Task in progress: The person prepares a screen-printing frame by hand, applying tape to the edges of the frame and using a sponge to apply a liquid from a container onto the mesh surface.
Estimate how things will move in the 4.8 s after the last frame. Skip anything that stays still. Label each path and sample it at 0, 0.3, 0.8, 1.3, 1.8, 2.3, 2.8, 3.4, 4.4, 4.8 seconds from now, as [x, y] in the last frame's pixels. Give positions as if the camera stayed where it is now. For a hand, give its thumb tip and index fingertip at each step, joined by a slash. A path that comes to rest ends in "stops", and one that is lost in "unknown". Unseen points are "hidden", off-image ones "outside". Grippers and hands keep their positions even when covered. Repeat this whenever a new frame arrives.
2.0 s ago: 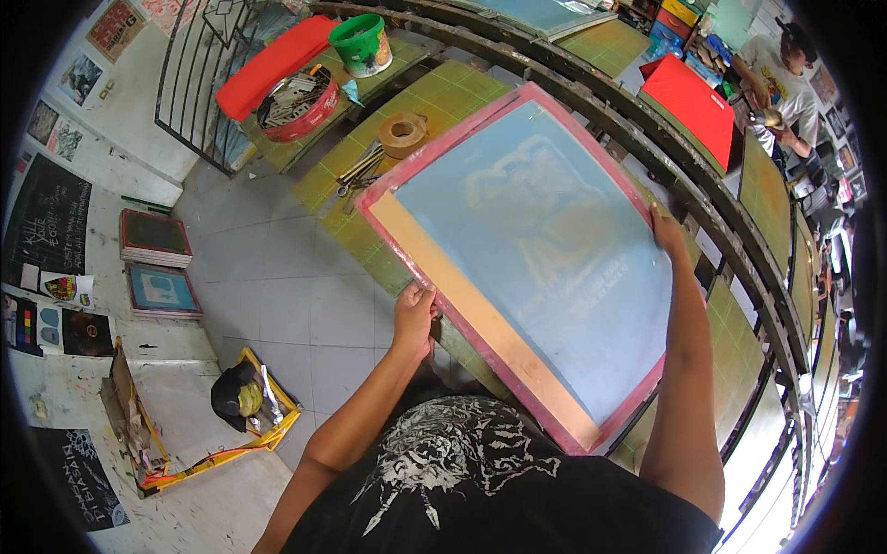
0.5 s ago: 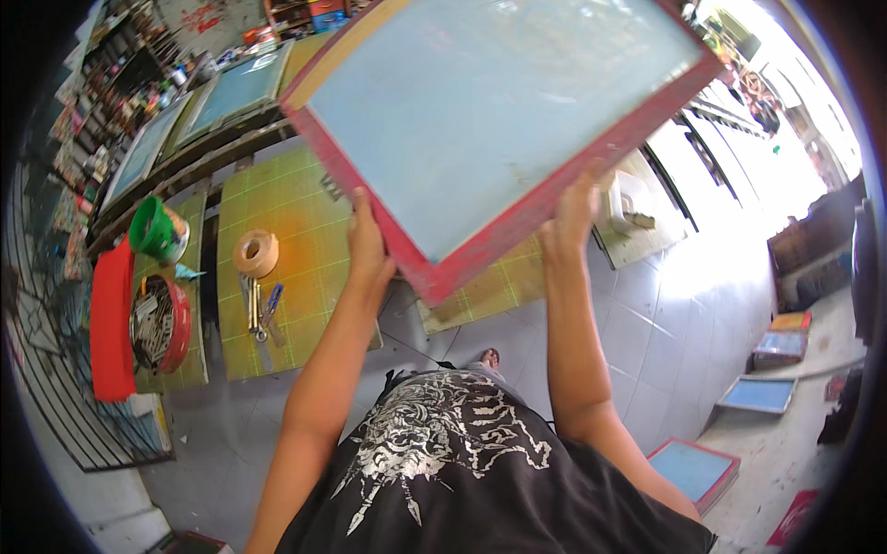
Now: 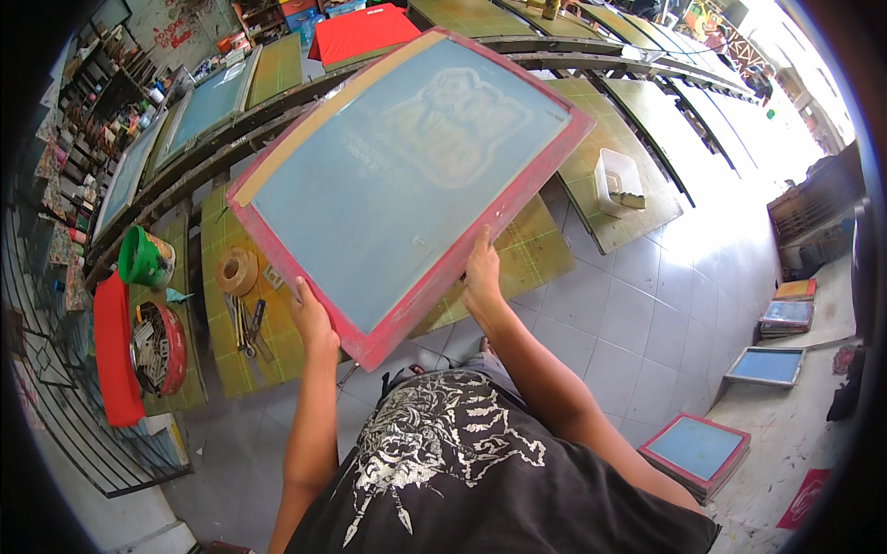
red screen-printing frame with blue mesh: [405, 173] [402, 204] [410, 217] [414, 221] stops
left hand: [297, 276]/[313, 275] [285, 288]/[304, 292] [277, 275]/[291, 290] [293, 273]/[289, 297] [297, 220]/[271, 206] [287, 213]/[267, 204] [305, 301]/[293, 285] [316, 355]/[304, 346] [365, 307]/[362, 289] [364, 300]/[362, 296]
right hand: [485, 226]/[467, 229] [463, 261]/[446, 272] [438, 290]/[435, 309] [431, 297]/[424, 319] [438, 310]/[425, 332] [596, 257]/[596, 253] [611, 208]/[624, 201] [620, 194]/[615, 184] [571, 215]/[565, 197] [550, 221]/[538, 206]

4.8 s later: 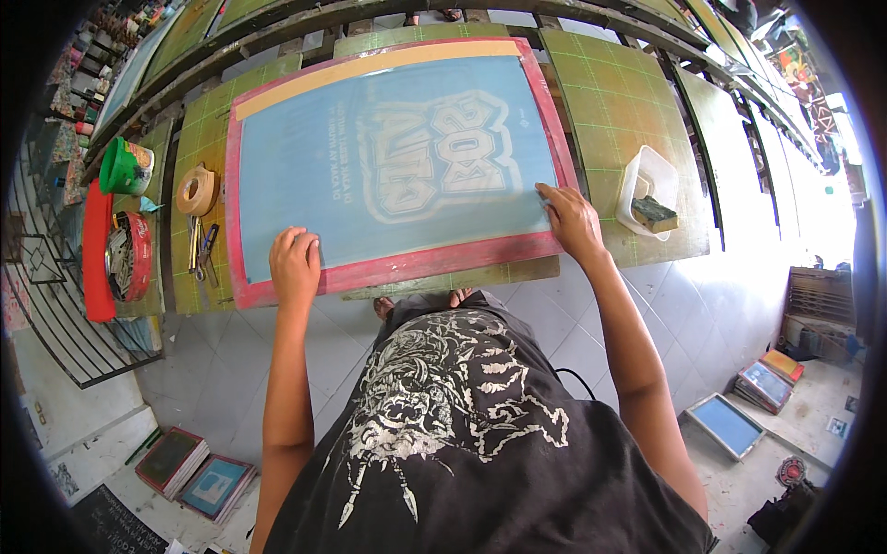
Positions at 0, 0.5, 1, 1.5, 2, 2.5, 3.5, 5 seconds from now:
left hand: [312, 244]/[311, 239] [313, 258]/[311, 258] [315, 279]/[314, 278] [322, 349]/[326, 356] [339, 375]/[343, 386] [340, 366]/[343, 377] [347, 363]/[351, 373] [351, 356]/[354, 366]

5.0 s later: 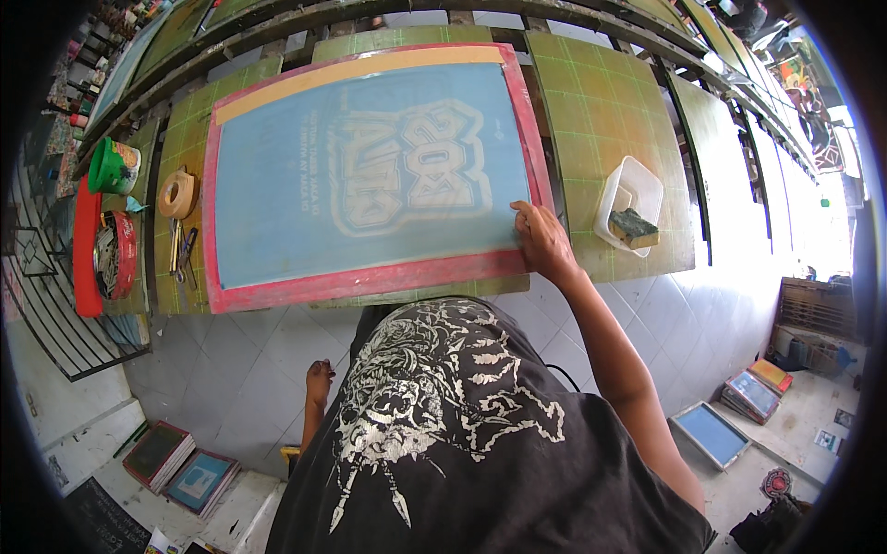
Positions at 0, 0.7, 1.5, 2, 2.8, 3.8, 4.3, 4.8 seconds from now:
small scrap of clear tape: [518, 224] [523, 249] [359, 369] [453, 333] [563, 283] [626, 266] [649, 259] hidden
left hand: [327, 358]/[330, 368] [328, 341]/[329, 346] [358, 363]/[367, 356] [291, 416]/[319, 396] [352, 403]/[350, 391] [337, 377]/[341, 381] [335, 381]/[339, 384] [344, 383]/[350, 383]
right hand: [520, 224]/[516, 209] [533, 248]/[534, 240] [365, 378]/[351, 368] [318, 397]/[316, 391] [562, 301]/[561, 301] [650, 272]/[653, 272] [657, 263]/[659, 257] [643, 218]/[654, 202]

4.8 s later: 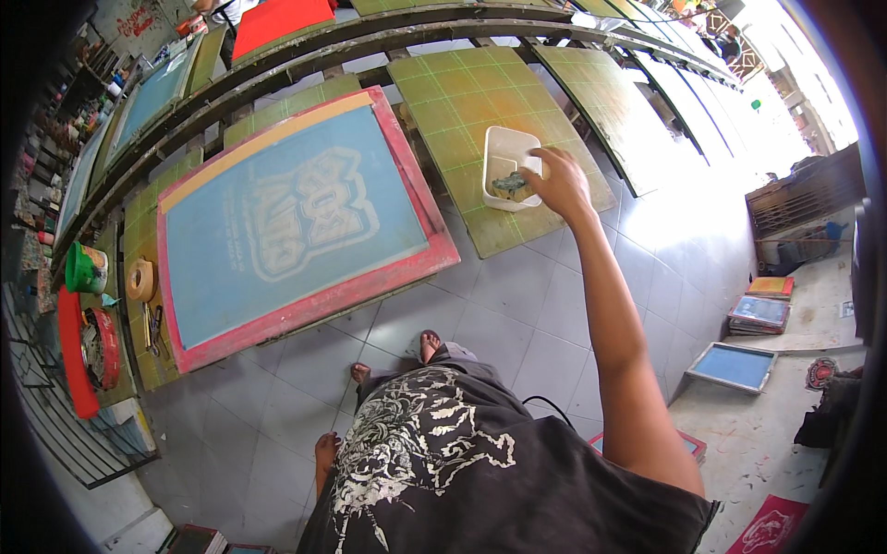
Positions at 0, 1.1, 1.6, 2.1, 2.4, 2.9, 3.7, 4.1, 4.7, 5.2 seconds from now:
green and yellow sponge: [513, 183] [509, 165] [510, 168] [512, 161] [513, 161] [510, 162] [527, 137] [531, 144] [517, 150] [444, 240]
left hand: [329, 431]/[335, 431] [346, 439]/[352, 438] [348, 443]/[355, 445] [352, 440]/[360, 442] [350, 443]/[357, 444] [343, 441]/[353, 442] [272, 444]/[281, 447] [283, 420]/[293, 420] [277, 427]/[287, 429] [271, 423]/[276, 425]
right hand: [530, 175]/[537, 157] [506, 163]/[503, 160] [503, 159]/[507, 164] [509, 155]/[510, 157] [507, 157]/[512, 157] [509, 156]/[515, 155] [528, 138]/[530, 136] [534, 137]/[530, 139] [524, 135]/[527, 146] [452, 240]/[476, 224]

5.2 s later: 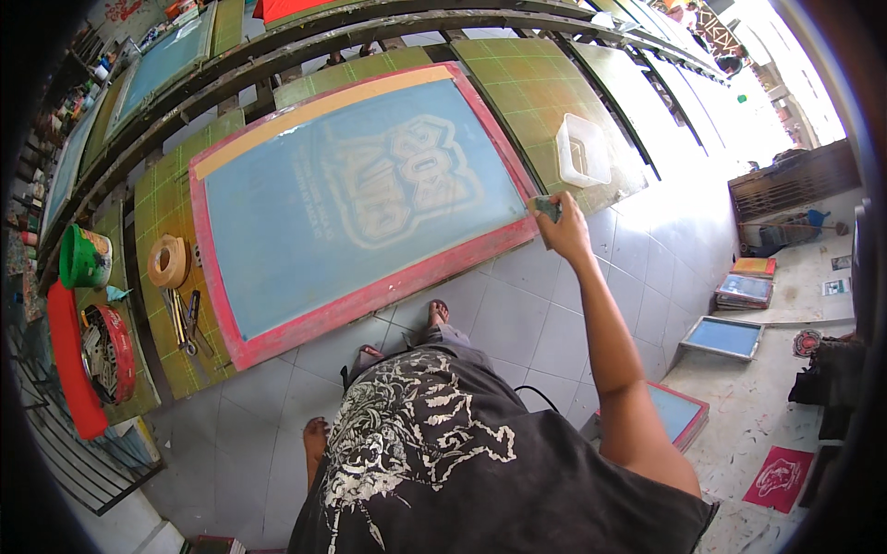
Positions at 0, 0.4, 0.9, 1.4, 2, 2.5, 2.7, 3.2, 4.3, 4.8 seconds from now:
green and yellow sponge: [547, 208] [531, 210] [507, 218] [322, 298] [224, 349] [334, 296] [429, 251] [579, 196] [609, 158] [602, 156]
left hand: [316, 416]/[320, 417] [252, 379]/[230, 361] [257, 366]/[238, 345] [260, 367]/[245, 343] [258, 362]/[242, 343] [263, 364]/[239, 337] [261, 366]/[238, 338] [252, 372]/[227, 346] [214, 361]/[198, 352] [229, 371]/[218, 365]
right hand: [541, 210]/[558, 196] [530, 213]/[538, 205] [509, 224]/[515, 219] [340, 301]/[350, 297] [253, 349]/[259, 340] [361, 295]/[368, 289] [443, 253]/[451, 249] [573, 204]/[578, 199] [601, 161]/[608, 161] [596, 159]/[606, 162]

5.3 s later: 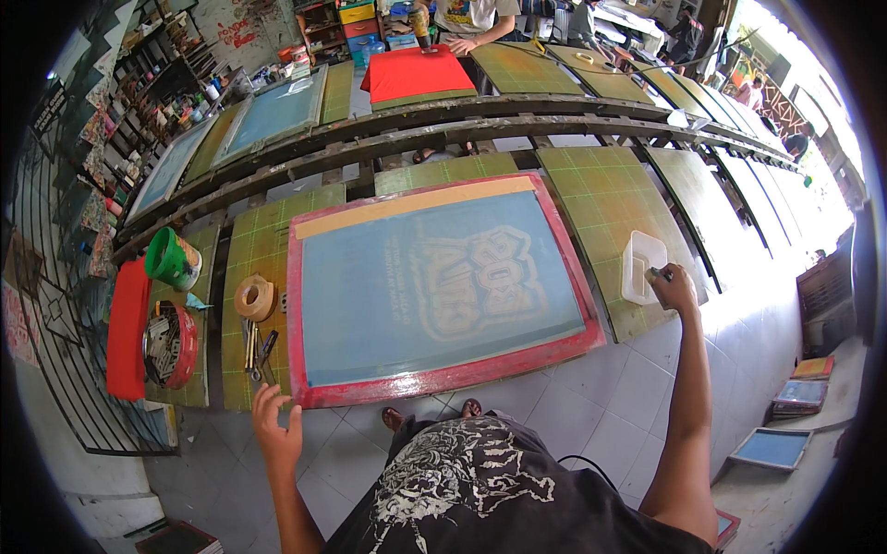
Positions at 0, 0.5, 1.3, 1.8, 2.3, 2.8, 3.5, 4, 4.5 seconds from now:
green and yellow sponge: [657, 276] [661, 271] [647, 281] [653, 275] [634, 272] stops
roll of brown tape: [254, 296] [254, 296] [254, 296] [254, 296] [260, 295] [242, 336] [252, 384] [259, 416] [266, 403]
left hand: [294, 410]/[286, 402] [291, 413]/[284, 405] [298, 419]/[290, 411] [271, 370]/[257, 356] [272, 316]/[263, 304] [250, 361]/[242, 339] [268, 400]/[263, 387] [290, 436]/[288, 417] [290, 420]/[294, 402]
right hand: [652, 275]/[662, 278] [654, 274]/[667, 272] [644, 281]/[657, 284] [647, 265]/[659, 257] [478, 320]/[478, 293] [275, 327]/[277, 299] [305, 383]/[313, 383] [374, 414]/[389, 419] [563, 350]/[567, 359]

